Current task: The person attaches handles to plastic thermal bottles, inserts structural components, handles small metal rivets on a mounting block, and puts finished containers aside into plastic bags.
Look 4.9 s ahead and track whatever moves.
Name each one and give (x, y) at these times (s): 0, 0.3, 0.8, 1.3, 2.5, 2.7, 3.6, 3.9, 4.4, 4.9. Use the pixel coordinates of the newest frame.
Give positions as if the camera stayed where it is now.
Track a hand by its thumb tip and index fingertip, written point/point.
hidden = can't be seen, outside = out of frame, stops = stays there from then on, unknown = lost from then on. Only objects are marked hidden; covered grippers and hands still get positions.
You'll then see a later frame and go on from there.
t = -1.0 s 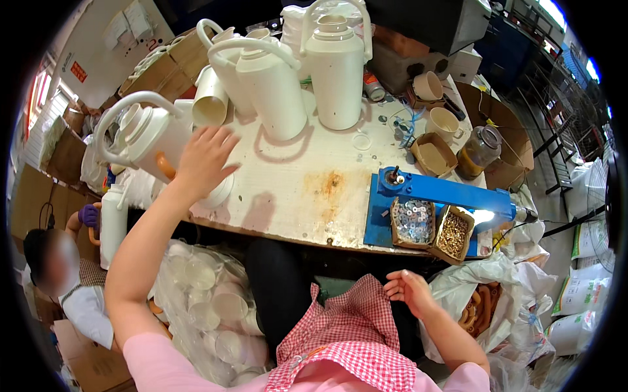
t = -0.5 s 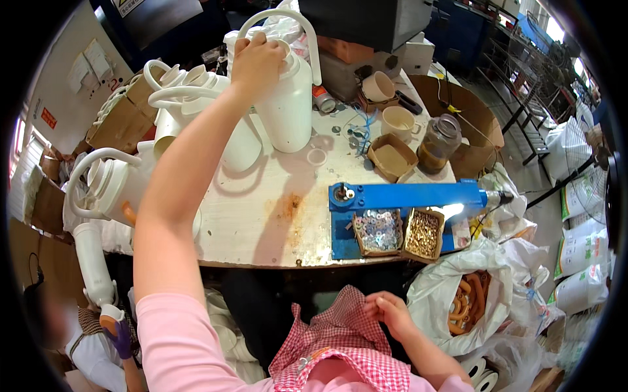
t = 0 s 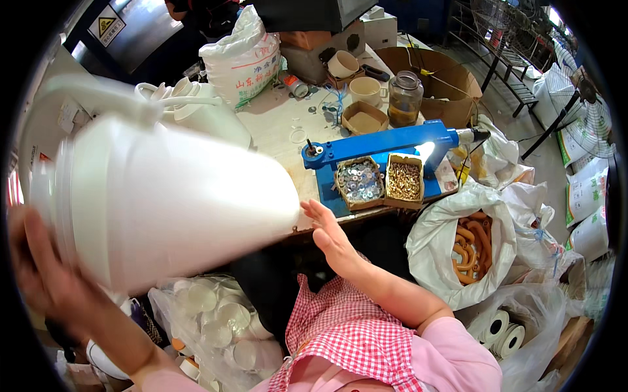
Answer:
white plastic thermos shell: (172, 206) (291, 290) (329, 293) (327, 292) (328, 289) (328, 288) (328, 286) (326, 286) (260, 249) (321, 157)
small brass rivet: hidden hidden hidden (401, 172) (322, 136) (322, 136) hidden hidden hidden hidden
left hand: (49, 195)/(55, 202) (208, 300)/(201, 305) (263, 296)/(260, 284) (263, 304)/(256, 287) unknown
right hand: (316, 232)/(310, 208) (351, 253)/(346, 255) (404, 176)/(404, 172) (403, 172)/(407, 171) (317, 149)/(323, 142) (349, 179)/(351, 174) (323, 137)/(320, 134) (325, 138)/(323, 138) (306, 215)/(306, 216) (383, 125)/(386, 117)

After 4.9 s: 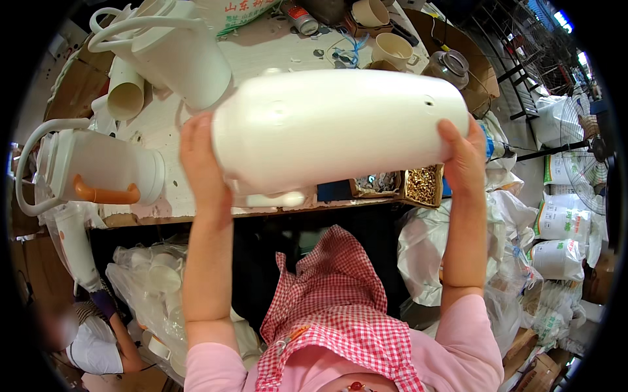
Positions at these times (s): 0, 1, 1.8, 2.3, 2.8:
white plastic thermos shell: (334, 127) (378, 132) (385, 131) (381, 121) (403, 135)
orange plastic handle: hidden hidden hidden (480, 255) (420, 293)
left hand: (202, 122)/(214, 115) (264, 109)/(269, 105) (332, 90)/(325, 73) (319, 84)/(317, 69) (347, 100)/(337, 74)
right hand: (441, 119)/(436, 103) (461, 126)/(450, 117) (438, 230)/(439, 225) (471, 263)/(475, 255) (441, 259)/(439, 244)

